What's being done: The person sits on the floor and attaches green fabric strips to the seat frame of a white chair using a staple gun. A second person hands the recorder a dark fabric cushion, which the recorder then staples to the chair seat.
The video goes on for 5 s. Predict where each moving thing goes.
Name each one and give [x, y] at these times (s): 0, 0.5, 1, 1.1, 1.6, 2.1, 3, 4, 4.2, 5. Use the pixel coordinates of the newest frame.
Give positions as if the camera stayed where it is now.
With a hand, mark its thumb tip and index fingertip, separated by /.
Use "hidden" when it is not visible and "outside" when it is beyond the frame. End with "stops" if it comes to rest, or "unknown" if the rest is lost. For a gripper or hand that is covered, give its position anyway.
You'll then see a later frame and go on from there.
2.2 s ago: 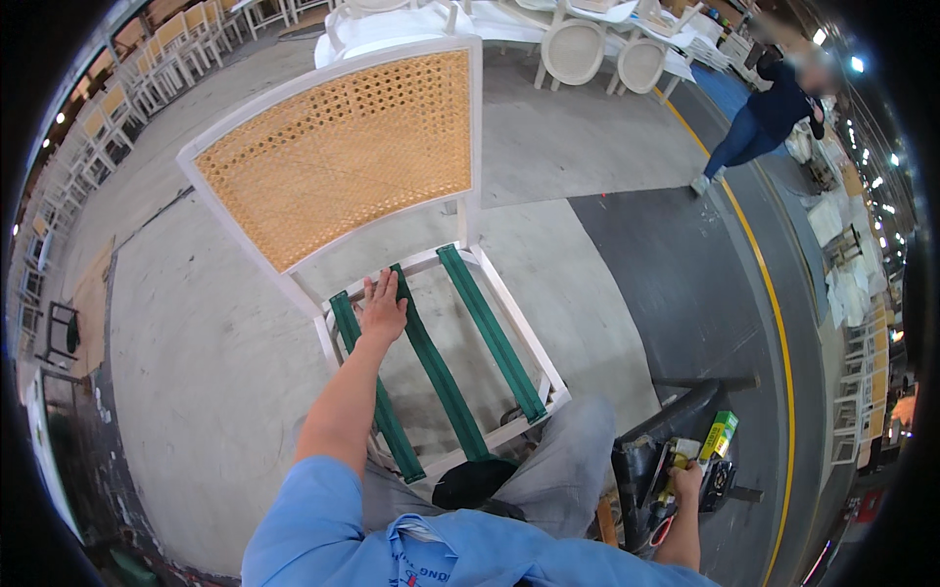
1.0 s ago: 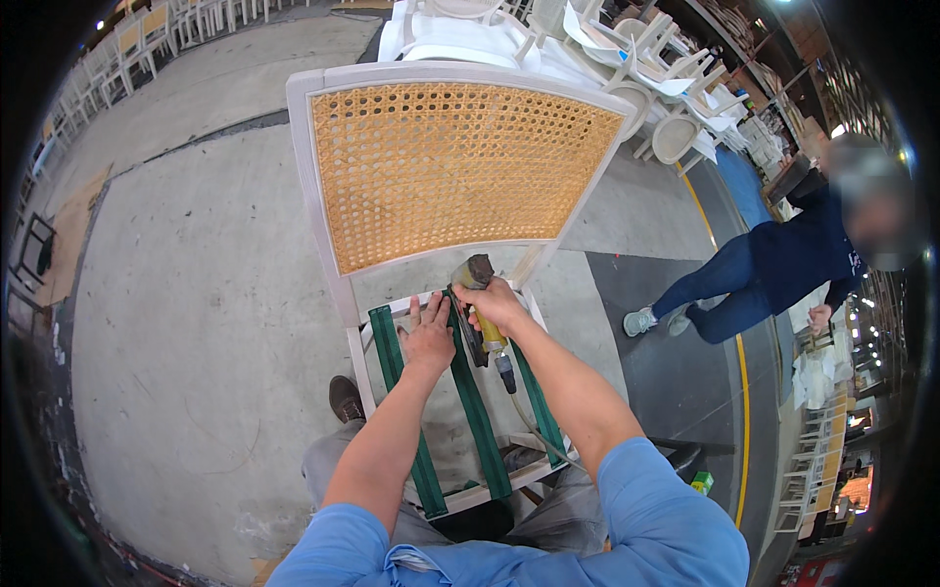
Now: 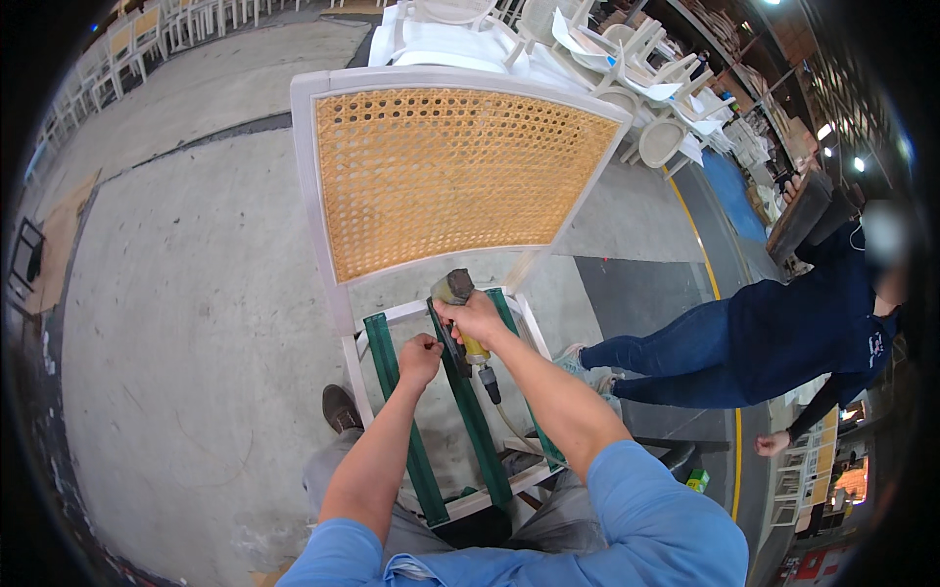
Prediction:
yellow pneumatic staple gun: [463, 321] [471, 323] [480, 329] [493, 342] [558, 454] [611, 520] [657, 522] [670, 518] stops
dark gray flexible sheet: [799, 217] [799, 217] [799, 217] [799, 217] [799, 217] [799, 217] [799, 217] [799, 217] [799, 217] [786, 404]
left hand: [441, 343]/[436, 344] [443, 342]/[437, 343] [453, 347]/[455, 344] [446, 349]/[451, 344] [450, 369]/[448, 366] [460, 411]/[458, 402] [457, 427]/[452, 411] [459, 428]/[455, 414] [455, 428]/[451, 414] [595, 440]/[591, 424]
right hand: [433, 302]/[446, 314] [441, 302]/[450, 315] [454, 309]/[466, 320] [459, 320]/[470, 325] [514, 453]/[522, 440] [574, 527]/[574, 503] [661, 495]/[656, 499] [669, 466]/[674, 454] [698, 459]/[691, 438] [750, 415]/[737, 415]

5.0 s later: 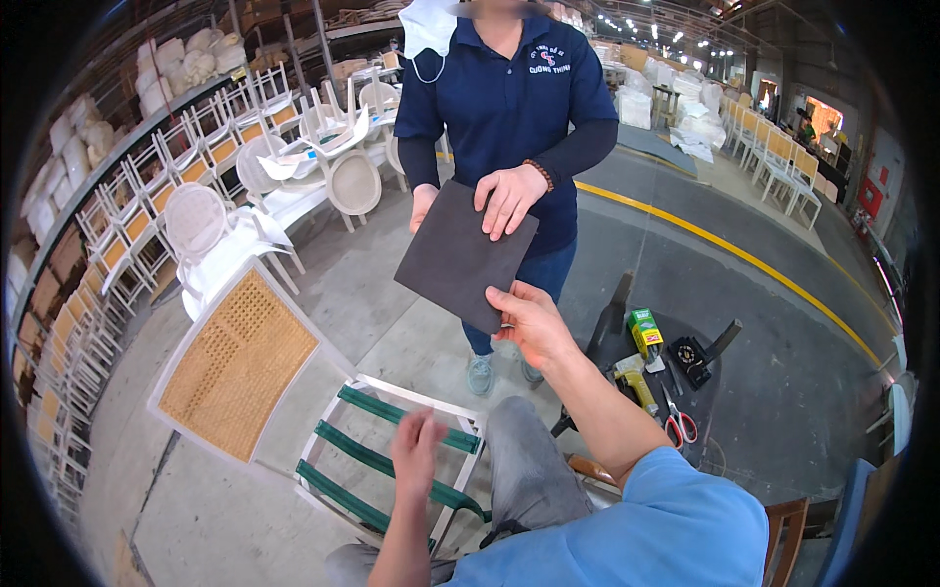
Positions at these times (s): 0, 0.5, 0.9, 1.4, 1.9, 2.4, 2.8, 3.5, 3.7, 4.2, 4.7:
dark gray flexible sheet: [464, 257] [444, 274] [434, 285] [442, 284] [515, 328] [551, 449] [588, 436] [518, 474] [518, 478] [526, 479] [534, 476]
gray rectangular block: hidden hidden [472, 217] [472, 217] [516, 247] [508, 405] [521, 475] [570, 477] [562, 477] [581, 478] hidden
left hand: [429, 421]/[427, 412] [425, 299]/[412, 309] [417, 311]/[411, 314] [425, 317]/[425, 315] [411, 393]/[432, 384] [476, 386]/[489, 378] [468, 471]/[476, 466] [470, 460]/[506, 460] [477, 464]/[504, 462] [485, 467]/[492, 463] [485, 467]/[487, 466]
right hand: [488, 287]/[489, 297] [464, 296]/[463, 290] [456, 281]/[461, 270] [462, 278]/[465, 265] [534, 330]/[528, 310] [569, 449]/[548, 428] [605, 427]/[589, 423] [508, 454]/[494, 464] [502, 463]/[487, 470] [568, 462]/[527, 450] [590, 443]/[581, 435]

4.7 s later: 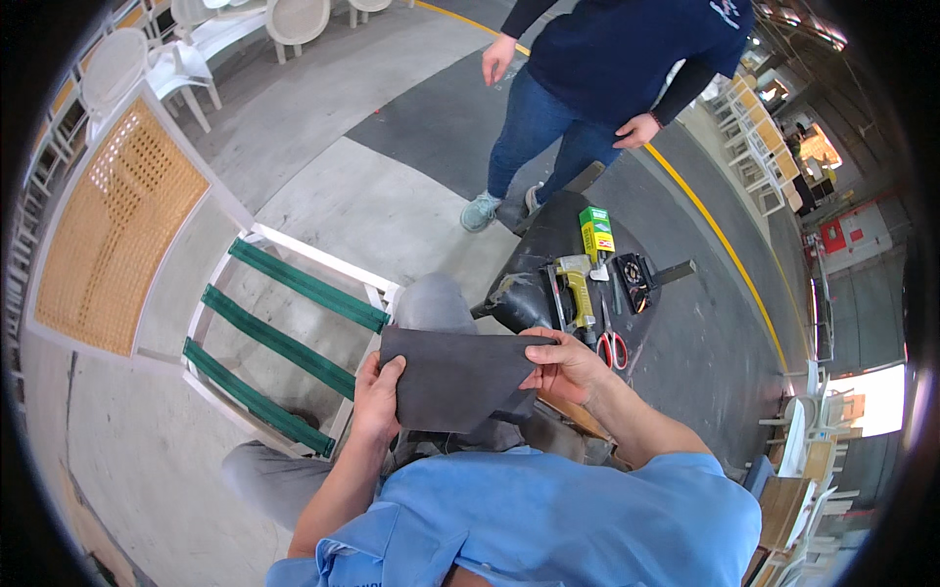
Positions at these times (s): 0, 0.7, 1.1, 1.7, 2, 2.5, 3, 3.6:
left hand: [400, 356]/[402, 354] [399, 359]/[399, 358] [400, 359]/[398, 361] [408, 361]/[405, 359] [413, 358]/[406, 344] [416, 357]/[400, 331] [398, 354]/[389, 325] [388, 357]/[379, 333]
right hand: [531, 351]/[520, 337] [538, 355]/[533, 351] [539, 360]/[550, 370] [545, 359]/[539, 366] [536, 362]/[530, 362] stops

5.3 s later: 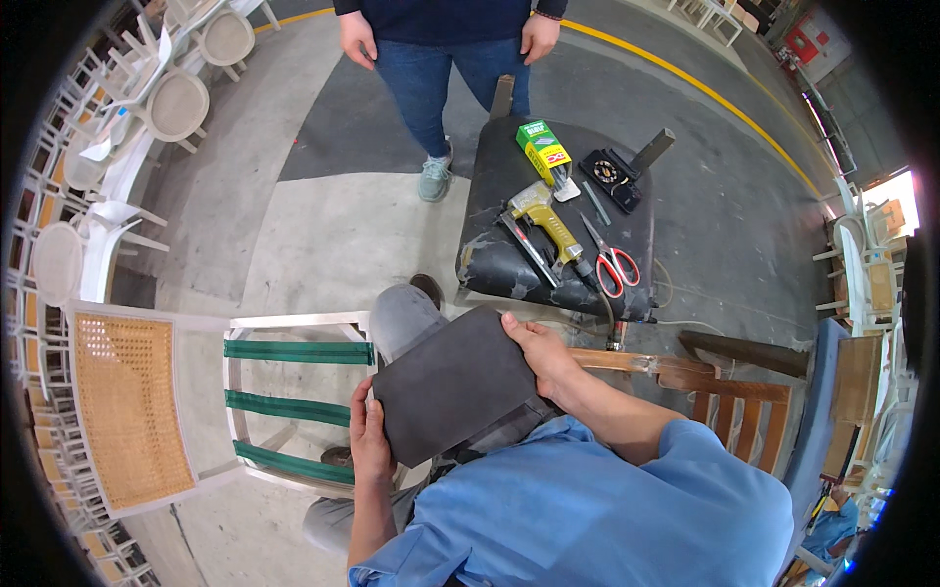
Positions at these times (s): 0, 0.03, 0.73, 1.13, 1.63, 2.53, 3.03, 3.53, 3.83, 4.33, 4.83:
dark gray flexible sheet: [454, 384] [452, 382] [456, 378] [426, 404] [452, 384] [442, 381] [447, 374] [446, 374] [448, 373] [445, 372] [450, 365]
left hand: [374, 400]/[371, 378] [374, 398]/[371, 377] [379, 396]/[397, 379] [351, 436]/[340, 411] [372, 399]/[365, 389] [362, 395]/[355, 385] [367, 383]/[356, 366] [363, 383]/[373, 384] [371, 389]/[373, 386] [407, 408]/[378, 375] [445, 423]/[398, 366]
right hand: [505, 312]/[499, 331] [504, 309]/[498, 329] [513, 309]/[507, 323] [510, 337]/[493, 324] [511, 305]/[511, 313] [507, 307]/[518, 315] [502, 309]/[508, 315] [501, 307]/[503, 320] [502, 308]/[510, 323] [496, 308]/[507, 319] [494, 309]/[507, 321]

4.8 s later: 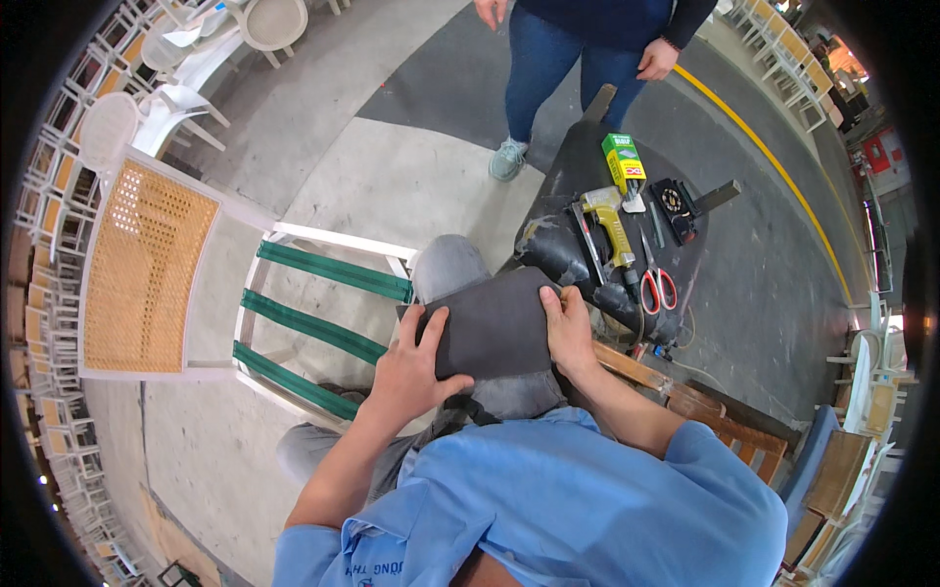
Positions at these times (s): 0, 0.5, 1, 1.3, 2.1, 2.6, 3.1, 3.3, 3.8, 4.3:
dark gray flexible sheet: [488, 327] [493, 323] [490, 323] [472, 329] [439, 276] [433, 274] [423, 257] [419, 253] stops
left hand: [466, 381]/[441, 310] [463, 372]/[440, 308] [458, 373]/[435, 308] [444, 372]/[425, 312] [405, 264]/[411, 263] [405, 260]/[404, 256] [399, 234]/[392, 215] [414, 222]/[414, 199] stops
right hand: [543, 289]/[550, 305] [543, 289]/[550, 306] [533, 302]/[538, 315] [514, 310]/[525, 320] [439, 256]/[463, 264] [427, 254]/[450, 262] [426, 246]/[449, 253] [422, 240]/[437, 249] [424, 259]/[432, 263] [435, 212]/[443, 225]

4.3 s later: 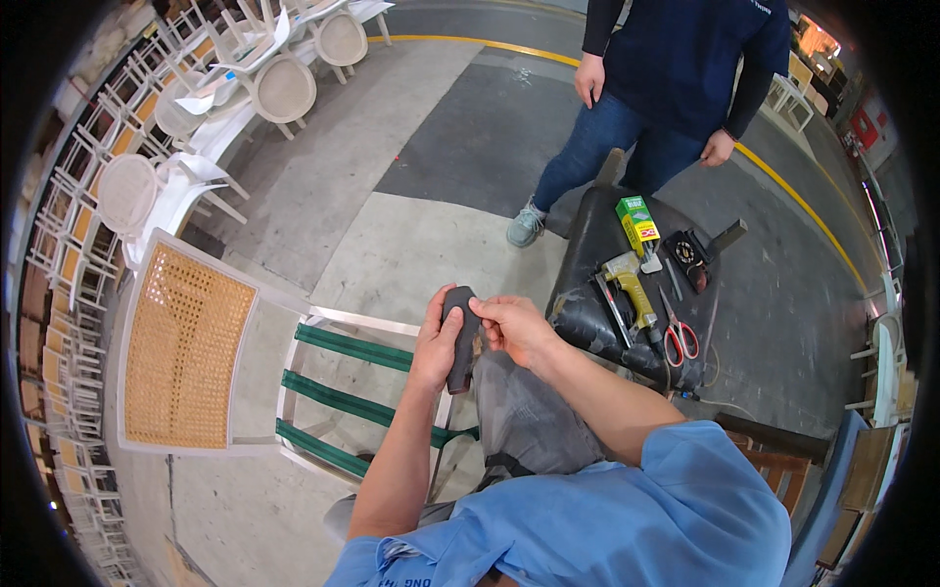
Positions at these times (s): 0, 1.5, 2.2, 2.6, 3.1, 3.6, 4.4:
yellow pneumatic staple gun: [627, 289] [636, 287] [550, 249] [497, 299] [495, 305] [490, 306] [502, 322]
dark gray flexible sheet: [460, 336] [470, 319] [466, 319] [463, 321] [462, 323] stops
left hand: [458, 307]/[455, 286] [472, 333]/[447, 312] [474, 332]/[447, 313] stops
right hand: [473, 302]/[481, 313] [633, 301]/[650, 289] [544, 280]/[539, 258] [516, 326]/[478, 293] [515, 329]/[470, 296] [514, 333]/[477, 302] [520, 347]/[482, 315]

